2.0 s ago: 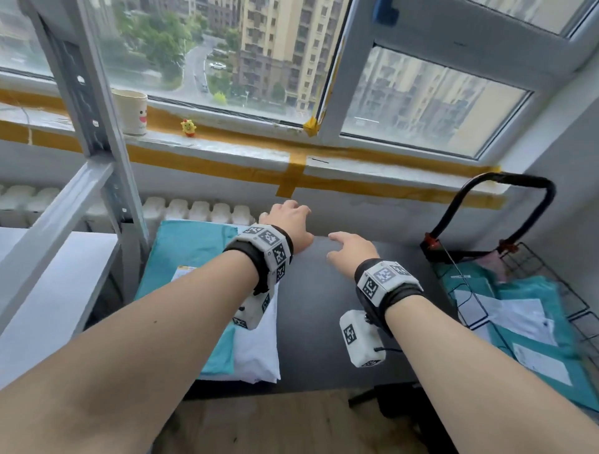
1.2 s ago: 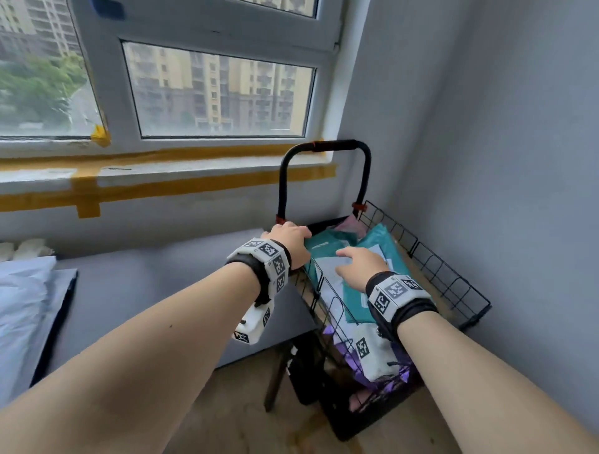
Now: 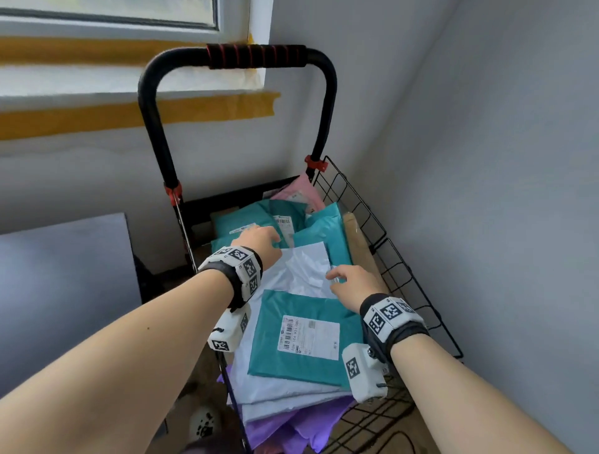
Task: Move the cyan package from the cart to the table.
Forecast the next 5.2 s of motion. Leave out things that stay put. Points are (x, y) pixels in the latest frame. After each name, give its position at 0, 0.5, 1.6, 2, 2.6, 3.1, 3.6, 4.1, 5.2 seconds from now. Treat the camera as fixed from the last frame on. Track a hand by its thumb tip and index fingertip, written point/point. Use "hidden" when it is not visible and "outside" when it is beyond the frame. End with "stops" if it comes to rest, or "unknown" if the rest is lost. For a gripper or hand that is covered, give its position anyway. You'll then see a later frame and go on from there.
cyan mailer with yellow-marked label: (331, 239) (331, 239) (336, 246) (330, 212) (347, 193) (239, 236) outside hidden outside
left hand: (276, 250)/(278, 238) (273, 248)/(270, 242) (295, 238)/(285, 225) (303, 208)/(279, 181) (319, 209)/(319, 189) (197, 283)/(199, 258) outside unknown
right hand: (337, 283)/(326, 276) (333, 260)/(322, 262) (346, 210)/(341, 204) (353, 159)/(350, 151) (382, 132)/(384, 118) (293, 247)/(288, 232) outside unknown

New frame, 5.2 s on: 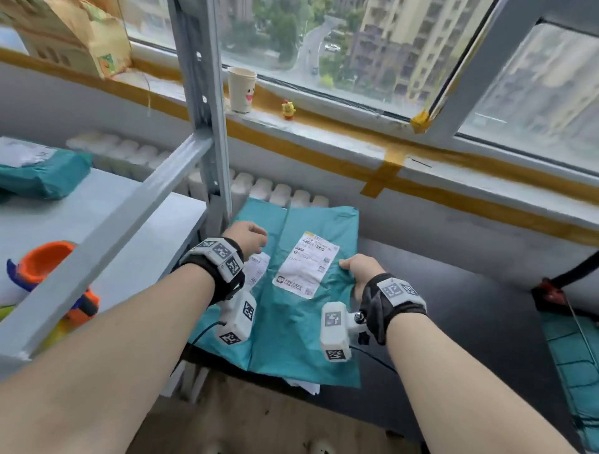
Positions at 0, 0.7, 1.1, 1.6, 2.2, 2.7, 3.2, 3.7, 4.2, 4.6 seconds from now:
cyan mailer with yellow-marked label: (309, 290) (300, 297) (301, 299) (298, 296) (296, 296) (305, 305) stops
left hand: (264, 241)/(268, 236) (244, 259)/(223, 238) (244, 264)/(217, 249) (258, 267)/(223, 238) (261, 282)/(238, 235) (276, 249)/(262, 215) (351, 227)/(352, 202) (561, 321)/(567, 288) outside outside
right hand: (338, 264)/(340, 262) (330, 276)/(323, 275) (322, 274)/(360, 253) (281, 284)/(299, 240) (271, 293)/(292, 242) (279, 273)/(306, 235) (378, 242)/(385, 228) (598, 350)/(574, 341) outside outside

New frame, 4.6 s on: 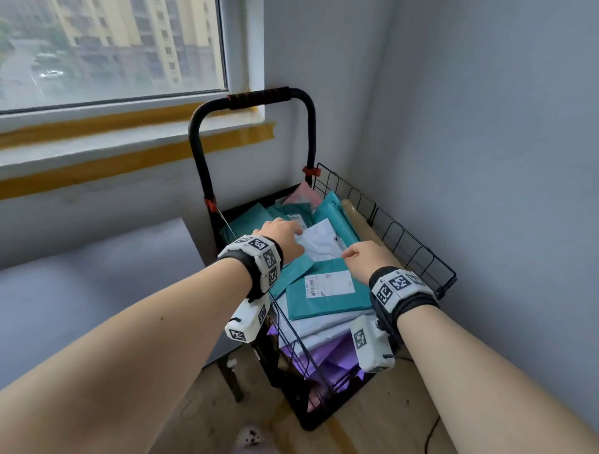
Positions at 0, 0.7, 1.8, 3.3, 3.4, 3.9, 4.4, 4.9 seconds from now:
cyan mailer with barcode label: (339, 223) (339, 223) (354, 212) (33, 336) outside outside outside outside
left hand: (299, 245)/(301, 230) (320, 224)/(317, 219) (334, 213)/(318, 207) outside outside unknown
right hand: (353, 255)/(339, 256) (362, 236)/(354, 232) (371, 200)/(367, 200) (82, 308)/(70, 301) outside outside outside outside

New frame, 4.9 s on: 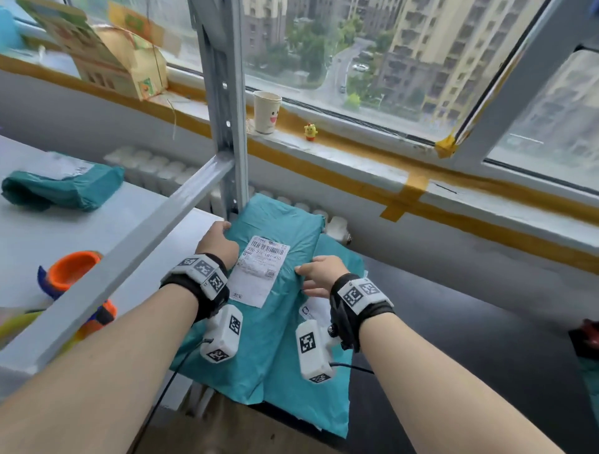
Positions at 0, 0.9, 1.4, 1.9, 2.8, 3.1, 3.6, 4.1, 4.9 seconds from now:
cyan mailer with yellow-marked label: (314, 346) (314, 346) (314, 346) (320, 329) (328, 327) (329, 322) (332, 329) stops
cyan mailer with barcode label: (257, 290) (258, 297) (263, 299) (262, 298) (265, 292) (271, 304) (269, 302) (265, 299) (282, 291)
left hand: (229, 247)/(228, 225) (280, 267)/(246, 244) (279, 262)/(249, 244) (281, 263)/(246, 240) (271, 258)/(246, 227) (276, 269)/(251, 238) (262, 256)/(236, 256) (267, 260)/(248, 256) (401, 257)/(404, 229)
right hand: (296, 273)/(302, 268) (312, 291)/(308, 266) (324, 280)/(318, 264) (297, 305)/(314, 261) (344, 293)/(356, 291) (335, 293)/(343, 291) (313, 268)/(323, 269) (313, 258)/(321, 269) (429, 276)/(432, 258)

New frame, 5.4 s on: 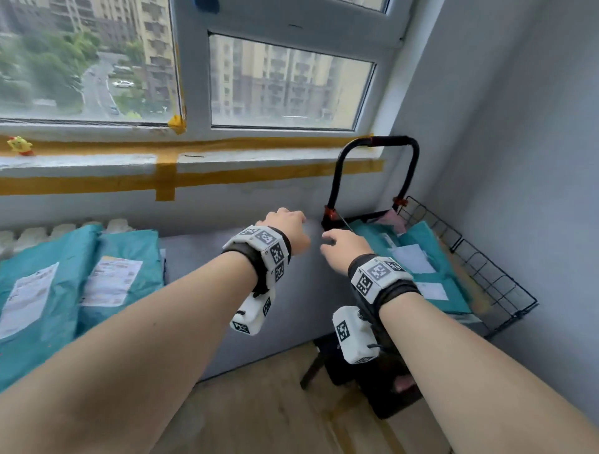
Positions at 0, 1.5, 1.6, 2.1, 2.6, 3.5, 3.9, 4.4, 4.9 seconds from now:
cyan mailer with high-set label: (432, 253) (432, 253) (432, 253) (434, 248) (443, 229) (383, 249) (316, 295) (185, 317) (100, 240)
left hand: (306, 237)/(305, 218) (428, 232)/(425, 226) (424, 235)/(420, 229) (418, 247)/(411, 243) (425, 231)/(411, 225) (365, 240)/(347, 216) (280, 307)/(255, 271) (115, 312)/(100, 277) (17, 211)/(0, 185)
right hand: (324, 246)/(322, 234) (460, 252)/(452, 250) (453, 253)/(448, 248) (440, 251)/(444, 251) (459, 218)/(453, 216) (403, 222)/(390, 183) (344, 242)/(341, 176) (215, 243)/(208, 190) (137, 203)/(129, 180)

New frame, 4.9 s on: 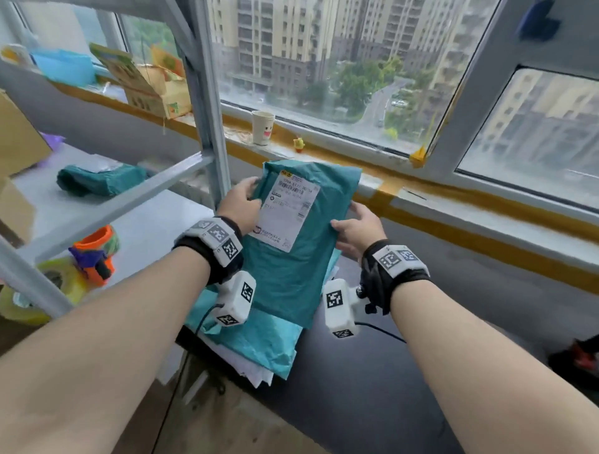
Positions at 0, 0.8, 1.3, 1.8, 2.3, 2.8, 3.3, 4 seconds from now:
cyan mailer with high-set label: (292, 242) (274, 288) (271, 289) (264, 283) (250, 278) (248, 280) (254, 275) (259, 291)
left hand: (257, 199)/(261, 176) (258, 256)/(265, 241) (259, 259)/(257, 243) (245, 267)/(256, 246) (234, 249)/(216, 245) (226, 246)/(220, 252) (243, 236)/(233, 230) (315, 226)/(321, 207)
right hand: (333, 227)/(340, 202) (299, 289)/(325, 278) (272, 280)/(323, 264) (276, 268)/(327, 250) (255, 262)/(295, 271) (274, 269)/(287, 271) (279, 254)/(303, 267) (337, 250)/(352, 235)

